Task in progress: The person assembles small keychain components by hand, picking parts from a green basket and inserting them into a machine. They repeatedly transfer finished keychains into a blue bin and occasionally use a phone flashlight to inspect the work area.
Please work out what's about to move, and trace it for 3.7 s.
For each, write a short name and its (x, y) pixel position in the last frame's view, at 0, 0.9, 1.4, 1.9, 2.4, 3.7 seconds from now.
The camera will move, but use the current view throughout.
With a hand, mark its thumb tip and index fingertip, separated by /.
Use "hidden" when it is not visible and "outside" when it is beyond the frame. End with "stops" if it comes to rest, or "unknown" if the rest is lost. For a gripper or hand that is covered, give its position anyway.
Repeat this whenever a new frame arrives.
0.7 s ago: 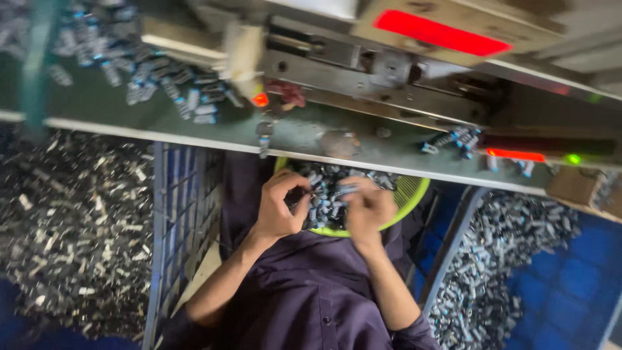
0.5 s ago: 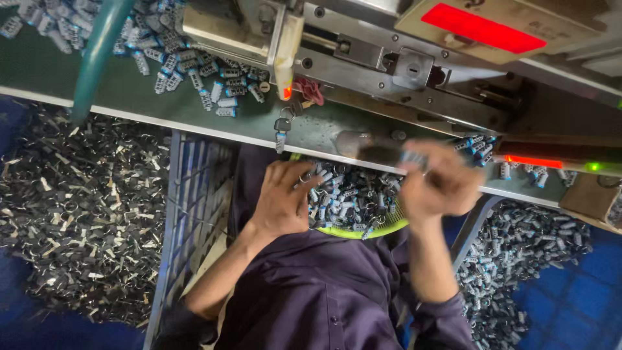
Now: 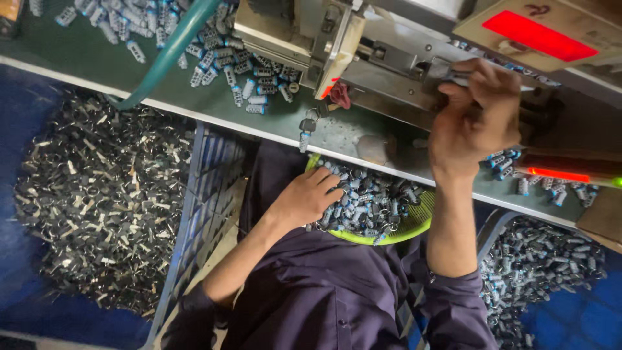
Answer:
small grey and blue keychain piece: hidden (348, 208) (355, 211) (445, 158) (443, 88) hidden
small grey and blue keychain piece: hidden hidden hidden hidden (317, 186) (333, 202)
left hand: (328, 200)/(339, 192) (348, 204)/(347, 199) (350, 213)/(350, 207) (340, 209)/(347, 197) (342, 219)/(350, 213) (336, 199)/(343, 191)
right hand: (462, 77)/(472, 81) (356, 210)/(351, 198) (354, 214)/(365, 209) (456, 151)/(480, 157) (463, 95)/(455, 90) (346, 212)/(350, 204)

